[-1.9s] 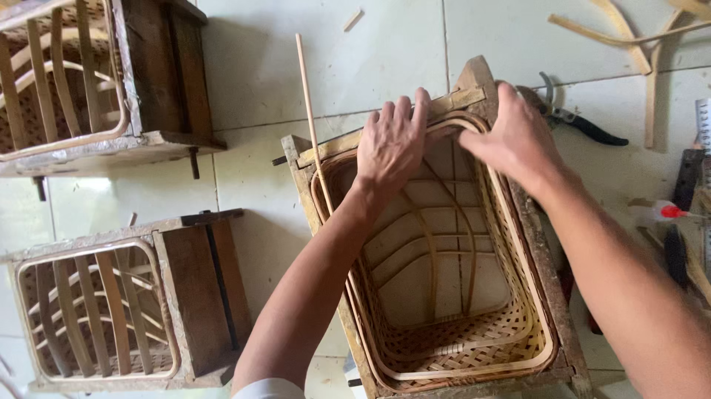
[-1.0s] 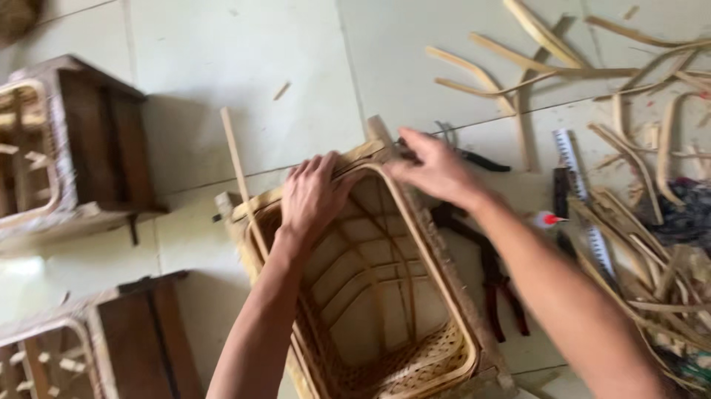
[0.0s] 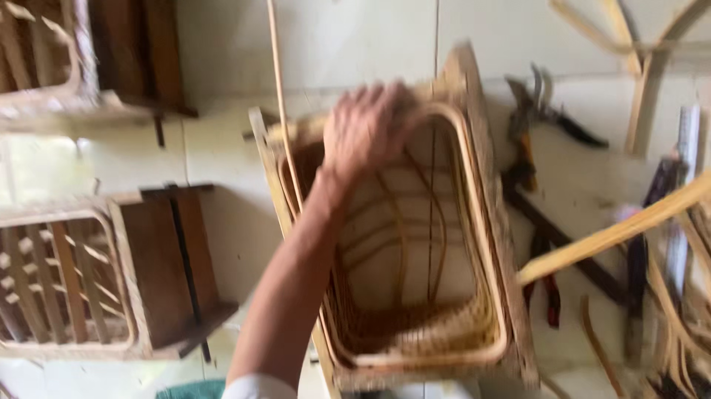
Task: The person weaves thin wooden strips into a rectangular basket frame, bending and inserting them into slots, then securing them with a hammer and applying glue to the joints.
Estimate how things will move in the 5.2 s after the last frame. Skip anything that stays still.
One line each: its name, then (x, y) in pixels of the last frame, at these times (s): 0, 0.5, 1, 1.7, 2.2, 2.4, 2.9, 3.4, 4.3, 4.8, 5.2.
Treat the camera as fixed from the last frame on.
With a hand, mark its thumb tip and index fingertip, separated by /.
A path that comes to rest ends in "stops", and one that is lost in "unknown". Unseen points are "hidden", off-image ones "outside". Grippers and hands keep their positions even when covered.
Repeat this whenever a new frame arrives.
long thin rim strip: (287, 144) (293, 182) (292, 160) (283, 162) (276, 158) (276, 161) (264, 165) (271, 162) (270, 166) (275, 174) (286, 218)
curved bamboo strip: (628, 227) (466, 288) (466, 270) (470, 255) stops
left hand: (421, 116)/(398, 106) (420, 142)/(394, 111) (413, 142)/(392, 105) (303, 189)/(254, 154) (293, 198)/(262, 157) (292, 200)/(261, 157) (286, 203)/(254, 167) (300, 197)/(234, 184) (275, 186)/(244, 167) (329, 179)/(328, 146) (333, 156)/(357, 142)
right hand: (609, 78)/(598, 61) (457, 206)/(451, 172) (436, 198)/(439, 170) (349, 389)/(350, 354) (337, 385)/(352, 372) (343, 385)/(352, 373) (299, 147)/(258, 134) (330, 153)/(342, 149) (400, 133)/(412, 128) (391, 124)/(406, 132) (564, 119)/(568, 114)

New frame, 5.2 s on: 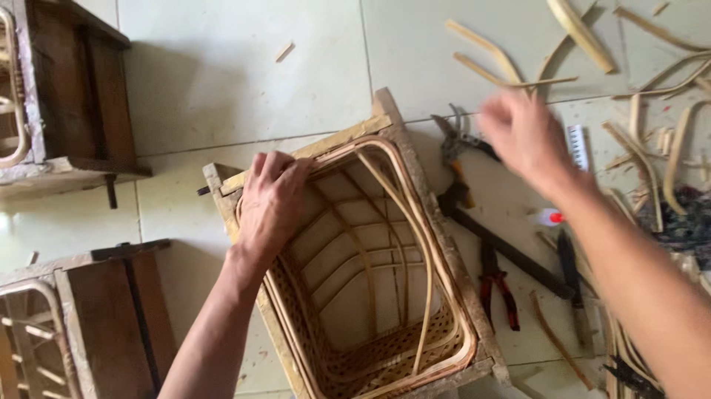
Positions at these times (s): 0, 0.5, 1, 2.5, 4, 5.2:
long thin rim strip: (253, 238) (260, 237) (255, 227) (252, 218) (245, 206) (244, 194)
curved bamboo strip: (425, 249) (425, 249) (425, 249) (425, 249) (415, 213) (474, 179)
yellow-handled cutter: (454, 164) (486, 157) (477, 240) (362, 230) (473, 151) (473, 151)
left hand: (292, 175)/(312, 159) (303, 177)/(319, 155) (304, 171)/(317, 156) (303, 184)/(317, 161) (306, 167)/(326, 151) (320, 178)/(309, 157)
right hand: (483, 120)/(487, 116) (503, 148)/(509, 141) (453, 256)/(447, 248) (350, 242)/(347, 231) (370, 186)/(366, 158) (334, 152)/(337, 165)

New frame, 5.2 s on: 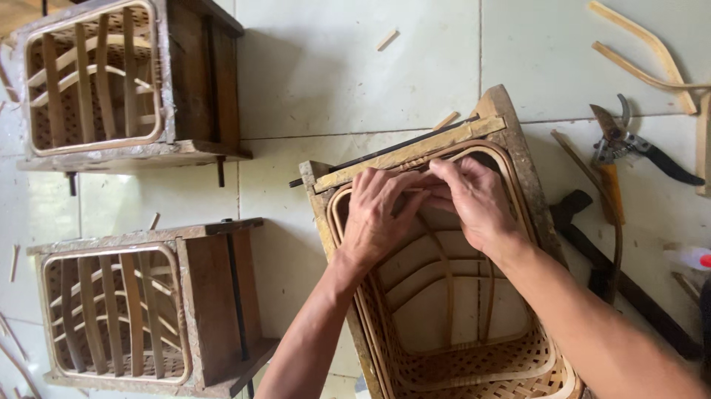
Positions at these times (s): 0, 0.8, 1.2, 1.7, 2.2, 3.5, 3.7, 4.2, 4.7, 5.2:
long thin rim strip: (339, 199) (332, 203) (335, 202) (329, 207) (335, 204) (331, 207) (337, 198) (331, 200) (322, 198) (331, 196)
left hand: (421, 194)/(414, 172) (419, 197)/(420, 185) (414, 203)/(422, 189) (416, 202)/(420, 188) (414, 206)/(425, 196) (429, 188)/(416, 184) (426, 182)/(418, 179) (423, 184)/(413, 181) (415, 184)/(406, 185) (421, 185)/(414, 177)
right hand: (437, 164)/(437, 177) (434, 174)/(435, 172) (437, 175)/(439, 176) (436, 178)/(428, 176) (363, 239)/(365, 228) outside outside (675, 360)/(673, 335) outside/(570, 388) (576, 285)/(561, 273)

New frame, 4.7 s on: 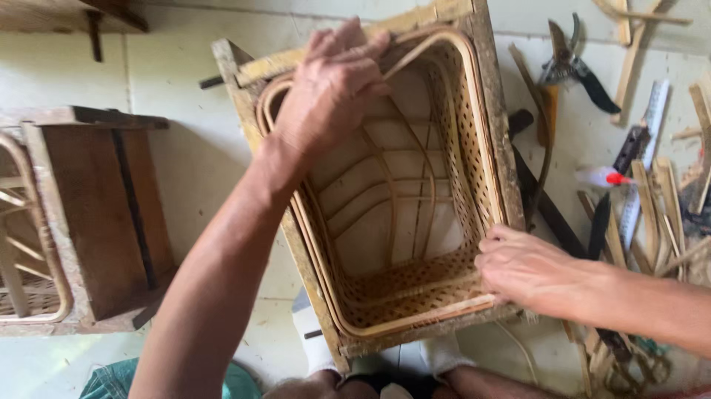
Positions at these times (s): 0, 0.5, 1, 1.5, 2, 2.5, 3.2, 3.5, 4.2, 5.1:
long thin rim strip: (270, 94) (284, 89) (272, 93) (280, 91) (278, 95) (275, 92) (277, 101) (279, 104) (277, 112) (268, 114)
dark hammer: (544, 205) (544, 205) (570, 174) (616, 302) (549, 279) (421, 309) (394, 383) (385, 365) (566, 108) (527, 95)
left hand: (388, 84)/(375, 86) (395, 87)/(387, 77) (384, 80)/(382, 73) (395, 84)/(381, 78) (399, 74)/(390, 73) (393, 80)/(379, 76) (391, 78)/(381, 77) (380, 89)/(383, 78) (374, 92)/(380, 79) (360, 97)/(368, 78)
right hand: (500, 307)/(507, 293) (536, 195)/(522, 185) (542, 165)/(551, 155) (598, 316)/(600, 288) (566, 309)/(556, 263) (426, 327)/(421, 295) (405, 387)/(385, 346) (406, 364)/(393, 329) (511, 50)/(498, 61) (509, 95)/(526, 79)

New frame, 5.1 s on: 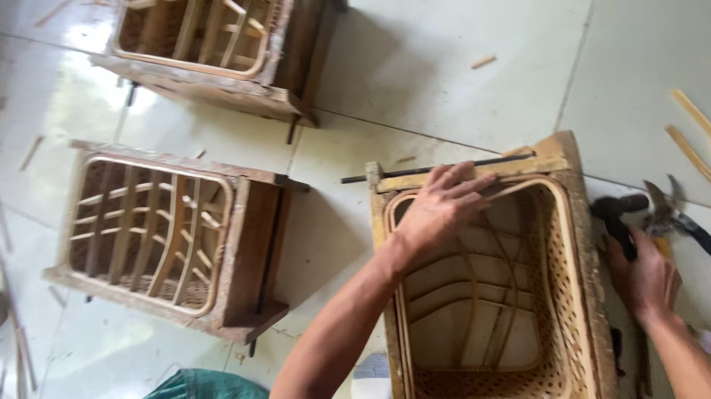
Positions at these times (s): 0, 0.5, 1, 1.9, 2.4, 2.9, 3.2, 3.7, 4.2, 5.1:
long thin rim strip: (397, 204) (408, 206) (413, 202) (434, 226) (428, 205) (427, 199) (429, 202) (426, 208) (424, 215) (433, 210)
curved bamboo strip: outside outside outside outside outside outside outside outside outside (617, 318)
thin bent bamboo strip: (691, 155) (691, 155) (691, 155) (691, 155) (691, 155) (691, 155) (691, 155) outside outside outside
dark hammer: (630, 249) (647, 293) stops
left hand: (473, 211)/(483, 200) (485, 209)/(484, 201) (485, 204)/(492, 193) (488, 214)/(493, 183) (487, 201)/(490, 180) (481, 194)/(475, 165) (476, 198)/(471, 169) (489, 187)/(486, 161) (491, 193)/(497, 177) (486, 197)/(496, 175)
right hand: (609, 241)/(629, 232) (587, 288)/(582, 270) (399, 295)/(387, 264) (588, 284)/(551, 261) (577, 287)/(543, 269) outside/(688, 175) outside outside (573, 303)/(577, 260) (582, 210)/(570, 190)

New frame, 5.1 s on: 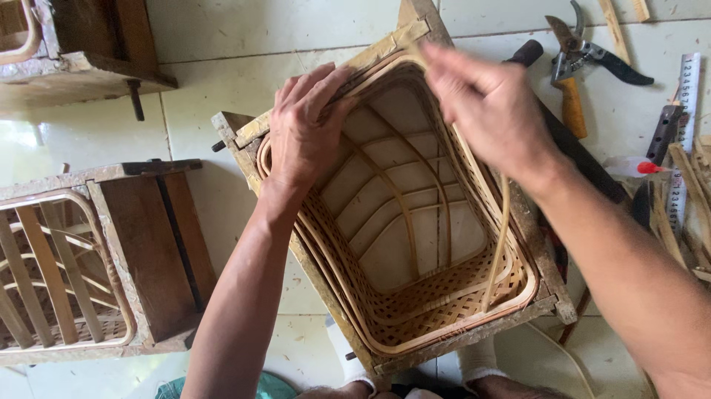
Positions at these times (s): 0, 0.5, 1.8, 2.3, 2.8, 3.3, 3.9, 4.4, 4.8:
woven basket in wooden mold frame: (400, 205) (400, 205) (400, 205) (400, 205) (400, 205) (400, 205) (412, 212) (424, 219) (372, 237)
long thin rim strip: (265, 152) (254, 154) (269, 152) (269, 157) (269, 153) (270, 183) (270, 183) (291, 211) (267, 298)
curved bamboo strip: (547, 142) (547, 142) (513, 152) (559, 182) (489, 185) (474, 196) (467, 190) (458, 173) (458, 173)
curved bamboo strip: (503, 183) (481, 183) (578, 203) stops
left hand: (351, 102)/(348, 72) (346, 102)/(341, 65) (346, 102)/(332, 61) (346, 106)/(343, 74) (346, 104)/(342, 74) (336, 112)/(356, 69) (343, 118)/(354, 64) (319, 145)/(290, 141) (262, 238)/(243, 250)
right hand: (440, 76)/(428, 56) (393, 105)/(382, 84) (484, 115)/(492, 111) (507, 86)/(493, 70) (436, 101)/(431, 71) (392, 131)/(383, 106) (398, 133)/(398, 84) (532, 285)/(544, 279) (574, 95)/(557, 115)

